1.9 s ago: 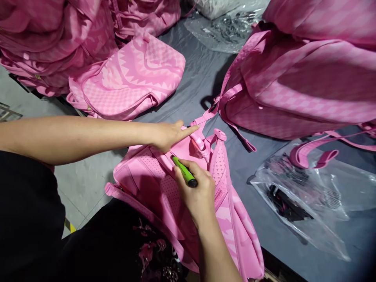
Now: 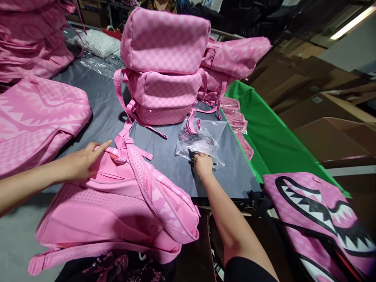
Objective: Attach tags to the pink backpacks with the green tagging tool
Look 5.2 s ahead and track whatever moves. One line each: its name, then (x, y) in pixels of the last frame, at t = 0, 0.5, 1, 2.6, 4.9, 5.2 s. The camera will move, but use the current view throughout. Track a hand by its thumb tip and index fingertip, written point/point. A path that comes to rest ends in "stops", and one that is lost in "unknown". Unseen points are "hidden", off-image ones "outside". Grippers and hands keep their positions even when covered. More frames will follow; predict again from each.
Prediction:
green tagging tool: hidden (169, 167) (106, 183) (198, 256) (169, 196) (146, 214)
pink backpack: (115, 204) (102, 221) (76, 228) (130, 267) outside outside
pink backpack: (38, 121) (38, 121) (38, 121) (38, 121) (62, 124) (121, 179)
left hand: (95, 171)/(111, 143) (106, 169)/(108, 144) (81, 194)/(63, 164) (98, 220)/(126, 191) outside (44, 195)/(20, 182)
right hand: (198, 160)/(194, 159) (150, 167)/(152, 165) (107, 184)/(102, 186) (173, 261)/(166, 240) (155, 191)/(151, 175) (134, 208)/(132, 190)

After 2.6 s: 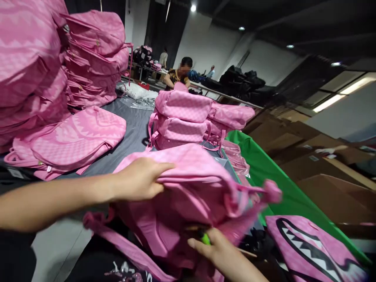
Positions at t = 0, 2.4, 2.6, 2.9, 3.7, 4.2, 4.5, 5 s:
green tagging tool: (205, 238) (186, 197) (170, 206) (155, 191) (170, 195) (177, 198) (179, 189) (179, 192)
pink backpack: (182, 200) (191, 97) (191, 97) (191, 97) hidden hidden hidden hidden
pink backpack: (73, 141) (109, 138) (136, 191) (138, 192) (141, 185) (144, 182) (142, 180) (136, 180)
left hand: (163, 185)/(174, 176) (60, 150)/(66, 151) (99, 182)/(85, 170) (133, 217)/(138, 200) (159, 177)/(157, 176) (167, 176)/(164, 169) (166, 178)/(159, 172) (161, 177)/(155, 169)
right hand: (188, 239)/(182, 230) (177, 191)/(173, 182) (163, 199)/(160, 189) (143, 184)/(144, 177) (163, 197)/(168, 188) (172, 195)/(174, 188) (174, 187)/(181, 180) (174, 185)/(174, 184)

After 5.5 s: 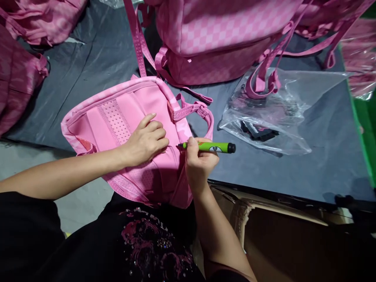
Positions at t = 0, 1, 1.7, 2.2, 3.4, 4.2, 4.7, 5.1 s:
green tagging tool: (207, 147) (198, 146) (197, 148) (205, 208) (158, 186) (164, 165) (158, 157) (159, 158)
pink backpack: (132, 141) (132, 140) (131, 140) (155, 194) (153, 178) (154, 174) (151, 173) (152, 170)
left hand: (168, 147)/(162, 147) (165, 142)/(162, 145) (169, 144)/(160, 145) (157, 195)/(147, 188) (152, 154)/(157, 116) (148, 146)/(160, 116) (148, 141)/(160, 115) (150, 142)/(160, 118)
right hand: (189, 137)/(187, 144) (179, 139)/(178, 144) (178, 141)/(178, 144) (176, 190)/(177, 178) (152, 176)/(142, 174) (151, 162)/(152, 156) (149, 160)/(147, 155) (151, 161)/(147, 154)

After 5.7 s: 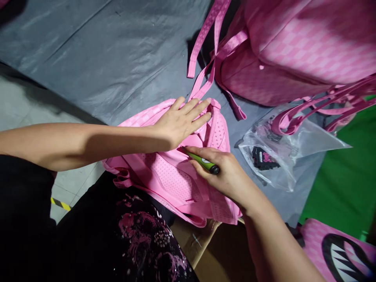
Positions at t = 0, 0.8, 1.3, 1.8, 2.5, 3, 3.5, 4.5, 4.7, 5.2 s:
green tagging tool: (201, 161) (202, 161) (202, 165) (189, 160) (176, 158) (169, 151) (167, 151) (166, 149) (166, 147) hidden
pink backpack: (175, 164) (174, 166) (174, 167) (179, 173) (180, 173) (181, 175) (181, 174) (177, 170) (172, 169) (157, 163)
left hand: (184, 136)/(210, 114) (183, 137)/(210, 113) (168, 140)/(205, 109) (158, 134)/(197, 104) (149, 125)/(192, 106) (149, 125)/(189, 97) (149, 121)/(186, 100) (150, 121)/(184, 101) (150, 123)/(184, 100) (152, 121)/(181, 98)
right hand: (192, 159)/(183, 151) (191, 159)/(182, 150) (192, 161)/(184, 152) (180, 158)/(173, 146) (168, 158)/(161, 152) (160, 150)/(156, 137) (160, 147)/(156, 137) (158, 147)/(154, 139) (157, 146)/(152, 138) (272, 174)/(271, 166)

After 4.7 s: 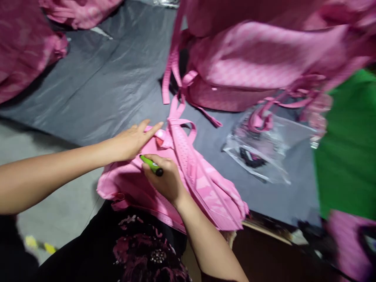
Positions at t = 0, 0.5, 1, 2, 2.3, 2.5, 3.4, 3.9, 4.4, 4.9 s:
green tagging tool: (152, 164) hidden hidden (217, 204) (185, 203) (192, 170) (151, 161) (139, 152) (137, 149) (136, 160)
pink backpack: (167, 184) (152, 181) (155, 180) (159, 198) (159, 198) (159, 198) (153, 189) (152, 193) (150, 192) (141, 190)
black tag: hidden hidden hidden (164, 171) (153, 168) (166, 148) hidden hidden hidden hidden
left hand: (137, 146)/(159, 125) (140, 145)/(157, 124) (136, 143)/(154, 123) (144, 178)/(155, 179) (138, 173)/(146, 172) (139, 166)/(141, 154) (135, 165)/(126, 137) (130, 162)/(126, 141) (131, 162)/(128, 143) (127, 161)/(128, 147)
right hand: (144, 165)/(139, 159) (253, 170)/(252, 163) (254, 161)/(252, 159) (185, 177)/(182, 177) (160, 177)/(167, 173) (171, 151)/(178, 151) (154, 161)/(151, 163) (136, 156)/(134, 153) (136, 152)/(134, 155) (138, 160)/(138, 160)

